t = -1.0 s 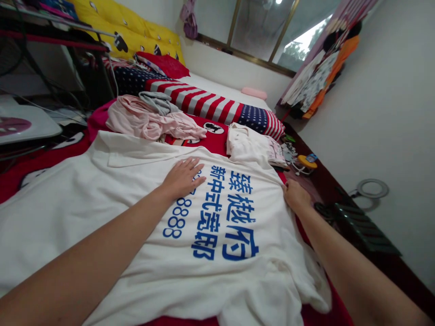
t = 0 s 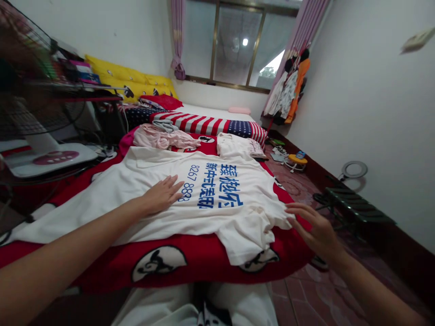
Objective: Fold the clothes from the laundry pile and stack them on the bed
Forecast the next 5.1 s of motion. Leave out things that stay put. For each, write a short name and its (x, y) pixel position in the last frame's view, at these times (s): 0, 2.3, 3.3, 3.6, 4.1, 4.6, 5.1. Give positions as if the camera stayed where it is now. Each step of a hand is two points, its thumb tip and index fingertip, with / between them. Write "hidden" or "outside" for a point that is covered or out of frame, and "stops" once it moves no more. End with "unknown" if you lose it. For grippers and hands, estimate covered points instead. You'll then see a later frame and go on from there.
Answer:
white T-shirt with blue lettering: (170, 195) (189, 187) (188, 180) (193, 182) (194, 182) (193, 182) (189, 180)
left hand: (181, 194)/(184, 185) (103, 163)/(91, 167) (242, 190)/(242, 176) (251, 189)/(247, 186) (243, 173)/(239, 174) (248, 198)/(253, 198) (207, 201)/(209, 202)
right hand: (289, 218)/(285, 213) (257, 178)/(258, 180) (300, 226)/(287, 214) (290, 223)/(287, 221) (291, 221)/(296, 233) (273, 202)/(274, 199) (263, 193)/(262, 192)

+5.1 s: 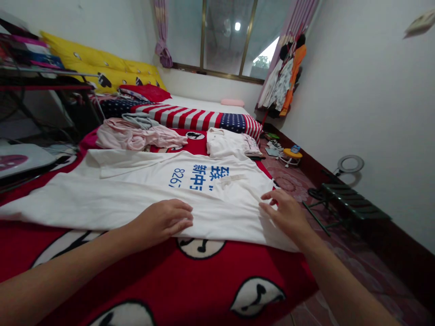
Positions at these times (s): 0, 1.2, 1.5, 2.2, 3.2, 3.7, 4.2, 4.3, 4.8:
white T-shirt with blue lettering: (167, 192) (178, 194) (175, 197) (175, 196) (166, 193) stops
left hand: (190, 221)/(194, 220) (172, 189)/(176, 181) (172, 189)/(176, 178) (66, 174)/(70, 189) (205, 184)/(202, 187) (213, 208)/(216, 203) (214, 212)/(222, 200) (214, 212)/(222, 200) (214, 216)/(224, 195)
right hand: (261, 203)/(260, 201) (221, 181)/(224, 176) (200, 190)/(202, 189) (195, 196)/(197, 196) (236, 172)/(236, 173) (250, 181)/(251, 182) (230, 181)/(228, 177) (231, 179)/(230, 179) (223, 183)/(222, 182)

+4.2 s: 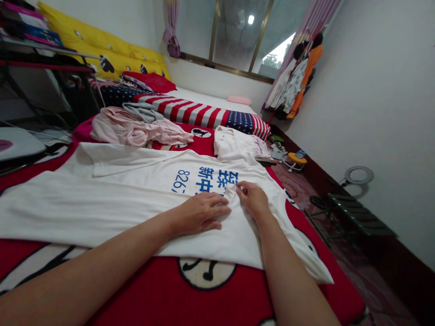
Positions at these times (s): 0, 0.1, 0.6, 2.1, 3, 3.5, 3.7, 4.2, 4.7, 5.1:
right hand: (239, 189)/(237, 184) (241, 187)/(240, 186) (232, 191)/(230, 189) (264, 187)/(262, 186) (286, 220)/(289, 227) (260, 199)/(265, 206) (253, 166)/(254, 167) (238, 150)/(244, 142) (261, 137)/(266, 138) (255, 249)/(258, 251)

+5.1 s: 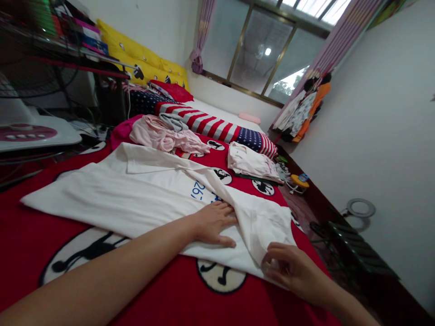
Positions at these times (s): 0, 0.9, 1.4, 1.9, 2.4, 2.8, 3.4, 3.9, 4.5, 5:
white T-shirt with blue lettering: (184, 201) (191, 205) (190, 205) (190, 210) (194, 216) (192, 216) stops
left hand: (236, 249)/(243, 222) (185, 178)/(186, 175) (140, 163)/(146, 163) (93, 134)/(102, 133) (103, 165)/(113, 169) (154, 163)/(156, 169) (253, 258)/(263, 234) (252, 246)/(266, 237) (253, 236)/(254, 237) (244, 230)/(249, 232)
right hand: (267, 262)/(269, 265) (234, 205)/(235, 206) (233, 211)/(234, 206) (242, 220)/(239, 218) (236, 233)/(232, 234) (235, 232)/(231, 233) (282, 200)/(280, 198) (283, 212)/(291, 208) (289, 213)/(285, 208) (292, 206)/(291, 201)

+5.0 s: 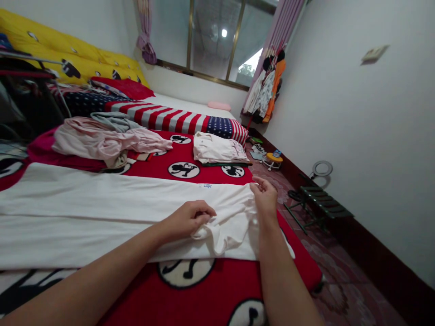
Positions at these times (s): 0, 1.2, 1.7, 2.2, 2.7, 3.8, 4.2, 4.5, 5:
white T-shirt with blue lettering: (146, 217) (137, 215) (137, 216) (137, 216) (138, 216) (139, 218) (140, 216) (138, 215) (141, 218)
left hand: (208, 217)/(215, 218) (194, 227)/(200, 222) (185, 241)/(192, 240) (200, 259)/(194, 245) (190, 244)/(194, 248) (222, 241)/(229, 220) (223, 242)/(229, 220) (218, 222)/(223, 198) (201, 206)/(198, 187)
right hand: (253, 181)/(253, 176) (255, 242)/(246, 243) (254, 258)/(251, 263) (234, 215)/(233, 216) (231, 214)/(232, 208) (252, 234)/(254, 231) (251, 208)/(257, 217) (233, 186)/(233, 185) (236, 196)/(243, 184)

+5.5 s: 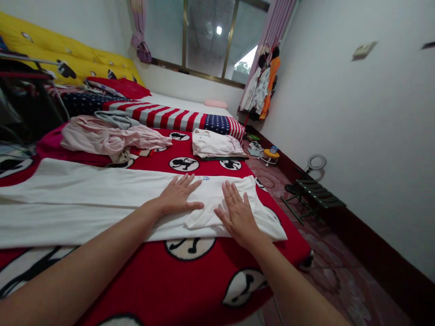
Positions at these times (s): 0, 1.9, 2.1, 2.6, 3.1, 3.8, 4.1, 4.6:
white T-shirt with blue lettering: (146, 205) (201, 206) (222, 211) (220, 206) stops
right hand: (215, 210)/(221, 187) (253, 196)/(246, 187) (261, 189)/(249, 189) (261, 194)/(263, 185) (273, 201)/(278, 190) (261, 228)/(259, 224) (271, 234)/(273, 235) (254, 239)/(249, 227)

